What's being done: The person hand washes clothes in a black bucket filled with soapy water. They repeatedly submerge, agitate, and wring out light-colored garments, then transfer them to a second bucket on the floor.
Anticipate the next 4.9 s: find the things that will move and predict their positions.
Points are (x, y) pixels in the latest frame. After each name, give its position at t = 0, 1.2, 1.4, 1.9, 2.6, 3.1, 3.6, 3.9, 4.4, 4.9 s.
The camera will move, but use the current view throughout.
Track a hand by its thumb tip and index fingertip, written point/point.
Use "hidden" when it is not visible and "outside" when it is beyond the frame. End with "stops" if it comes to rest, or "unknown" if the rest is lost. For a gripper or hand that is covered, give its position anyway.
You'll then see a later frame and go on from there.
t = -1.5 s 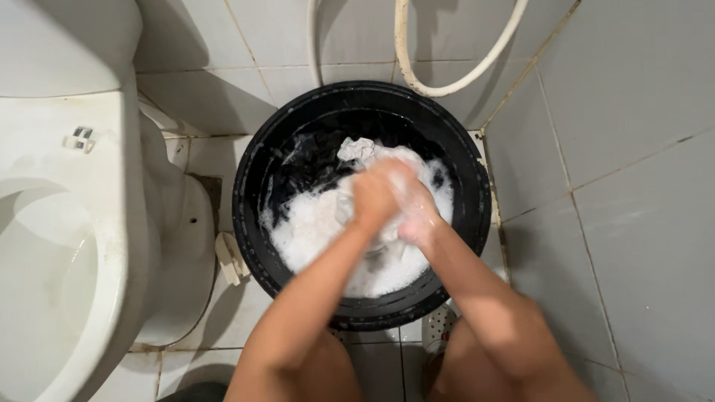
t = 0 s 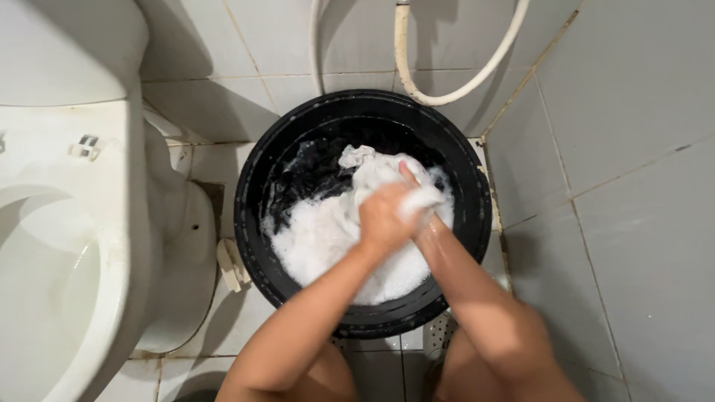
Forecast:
off-white garment: (391, 201) (391, 172) (366, 176) (372, 213) (373, 214) (369, 227) (382, 235) (392, 247) (379, 237) (374, 247)
left hand: (404, 187)/(403, 167) (354, 196)/(355, 191) (318, 160)/(316, 143) (424, 206)/(416, 188) (360, 203)/(368, 191) (345, 191)/(351, 190) (338, 218)/(337, 214) (358, 240)/(360, 233) (387, 294)/(379, 258) (383, 270)/(376, 261)
right hand: (402, 162)/(372, 172) (429, 157)/(414, 144) (408, 168)/(397, 163) (399, 184)/(378, 184) (382, 208)/(374, 209) (404, 207)/(391, 205) (431, 209)/(420, 198) (449, 260)/(432, 230) (406, 288)/(393, 255) (392, 284)/(381, 263)

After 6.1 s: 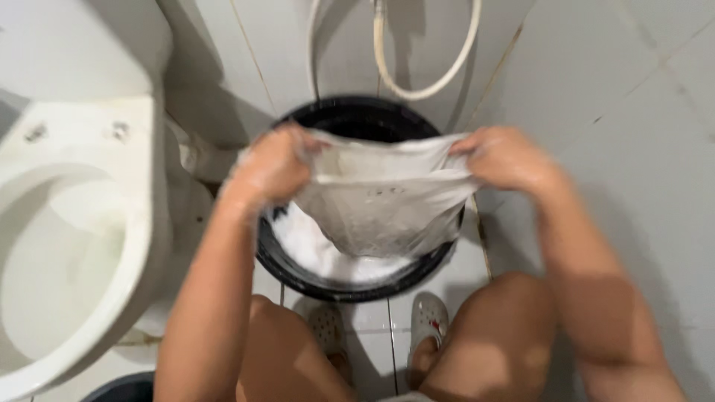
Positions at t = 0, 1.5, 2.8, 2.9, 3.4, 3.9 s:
off-white garment: (382, 195) (378, 211) (358, 167) (363, 164) (363, 136) (331, 159)
left hand: (297, 166)/(324, 149) (359, 210)/(357, 183) (341, 216)/(334, 225) (350, 225)/(334, 211) (380, 190)/(372, 174) (332, 161)/(328, 126)
right hand: (480, 165)/(457, 156) (397, 198)/(401, 198) (355, 148)/(349, 113) (357, 142)/(357, 114) (369, 130)/(369, 99) (388, 187)/(381, 196)

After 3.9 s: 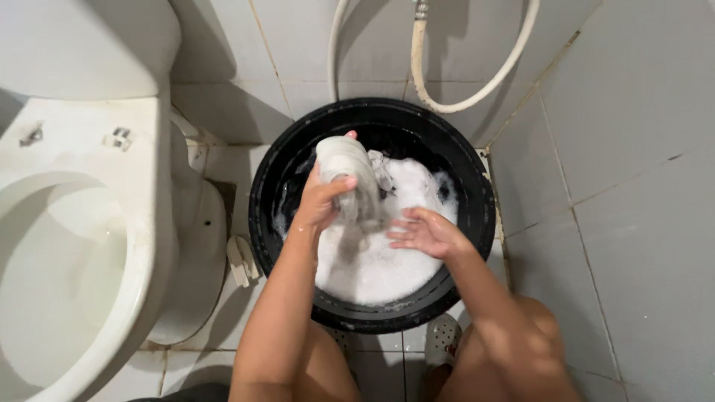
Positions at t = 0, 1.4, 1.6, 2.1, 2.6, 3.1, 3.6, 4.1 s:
off-white garment: (351, 181) (363, 237) (352, 228) (360, 222) (357, 213) (209, 241) outside outside
left hand: (353, 186)/(348, 143) (355, 199)/(373, 199) (357, 198)/(364, 189) (372, 204)/(361, 196) (361, 202)/(346, 191) (148, 252)/(115, 225) outside (209, 358)/(197, 329)
right hand: (408, 207)/(399, 212) (362, 225)/(360, 234) (360, 226)/(352, 235) (350, 252)/(350, 234) (340, 243)/(353, 223) (265, 209)/(243, 207) outside/(113, 369) (348, 216)/(348, 201)

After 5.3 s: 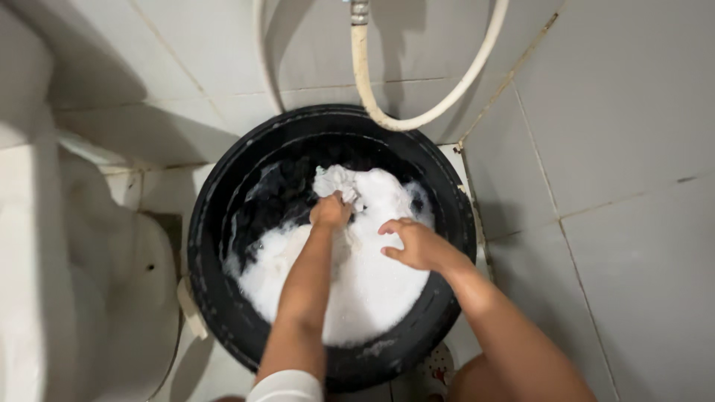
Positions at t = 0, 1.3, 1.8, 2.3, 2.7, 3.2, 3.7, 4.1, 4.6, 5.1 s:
white shirt with dark trim and green print: (337, 184) (350, 318) (352, 305) (368, 288) (373, 310) (361, 293) (373, 308) (346, 294) (369, 282) (375, 317)
left hand: (350, 207)/(341, 201) (288, 240)/(285, 235) (308, 295)/(287, 265) (357, 317)/(350, 295) (364, 306)/(358, 296) (327, 269)/(316, 258) (247, 265)/(249, 258) (290, 237)/(280, 237) (351, 286)/(336, 282) (367, 321)/(364, 314)
right hand: (386, 251)/(384, 232) (406, 232)/(382, 244) (396, 272)/(409, 252) (380, 301)/(381, 264) (377, 287)/(383, 268) (401, 255)/(403, 256) (451, 175)/(437, 175) (397, 230)/(390, 219) (390, 274)/(383, 268) (393, 294)/(384, 286)

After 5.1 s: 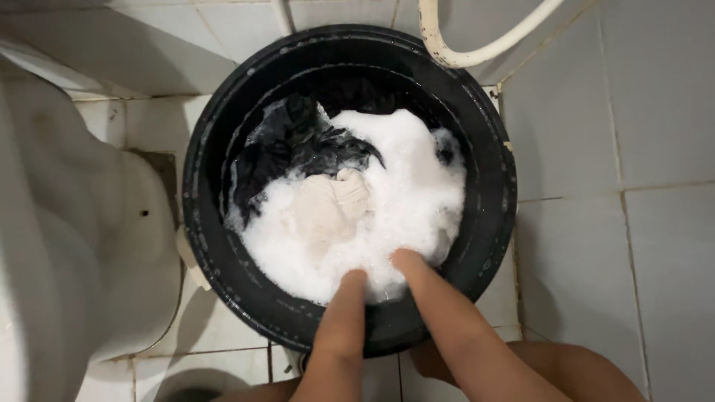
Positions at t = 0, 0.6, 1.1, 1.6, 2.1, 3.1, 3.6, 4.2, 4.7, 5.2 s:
white shirt with dark trim and green print: (382, 281) (380, 240) (387, 247) (388, 249) (364, 237) (351, 212) (337, 220) (344, 184) (351, 192) (405, 186)
left hand: (369, 281)/(366, 273) (345, 245)/(323, 228) (340, 242)/(366, 219) (365, 230)/(394, 228) (343, 210)/(366, 201) (286, 223)/(265, 203) (257, 124)/(272, 141) (323, 244)/(316, 244) (328, 209)/(335, 201) (396, 207)/(344, 131)
right hand: (401, 257)/(390, 248) (406, 220)/(391, 193) (419, 213)/(396, 191) (374, 211)/(348, 205) (409, 194)/(361, 199) (438, 234)/(438, 219) (406, 227)/(410, 229) (380, 202)/(383, 196) (354, 238)/(364, 214) (450, 144)/(420, 149)

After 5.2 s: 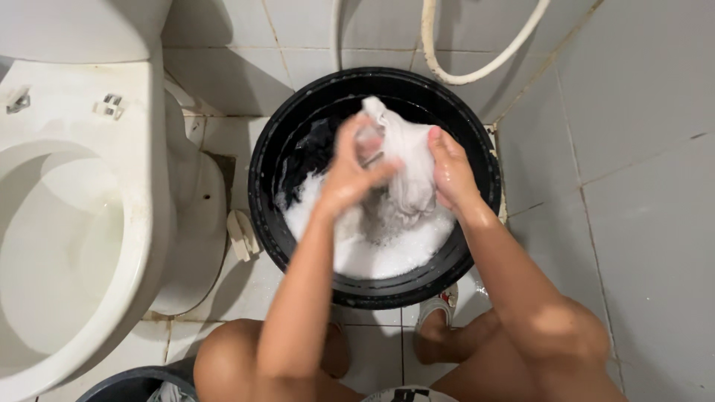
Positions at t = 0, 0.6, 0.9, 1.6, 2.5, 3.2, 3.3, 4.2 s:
white shirt with dark trim and green print: (404, 165) (394, 194) (403, 197) (375, 208) (379, 199) (392, 220) (386, 227) (414, 173)
left hand: (395, 166)/(364, 119) (361, 172)/(361, 175) (379, 221)/(365, 192) (361, 176)/(373, 173) (282, 181)/(264, 166) (347, 195)/(352, 189) (336, 185)/(337, 175) (357, 216)/(349, 208)
right hand: (435, 135)/(415, 140) (443, 148)/(440, 158) (451, 127)/(439, 144) (389, 196)/(385, 213) (434, 152)/(419, 157) (425, 196)/(410, 201) (414, 217)/(416, 212) (470, 81)/(446, 85)

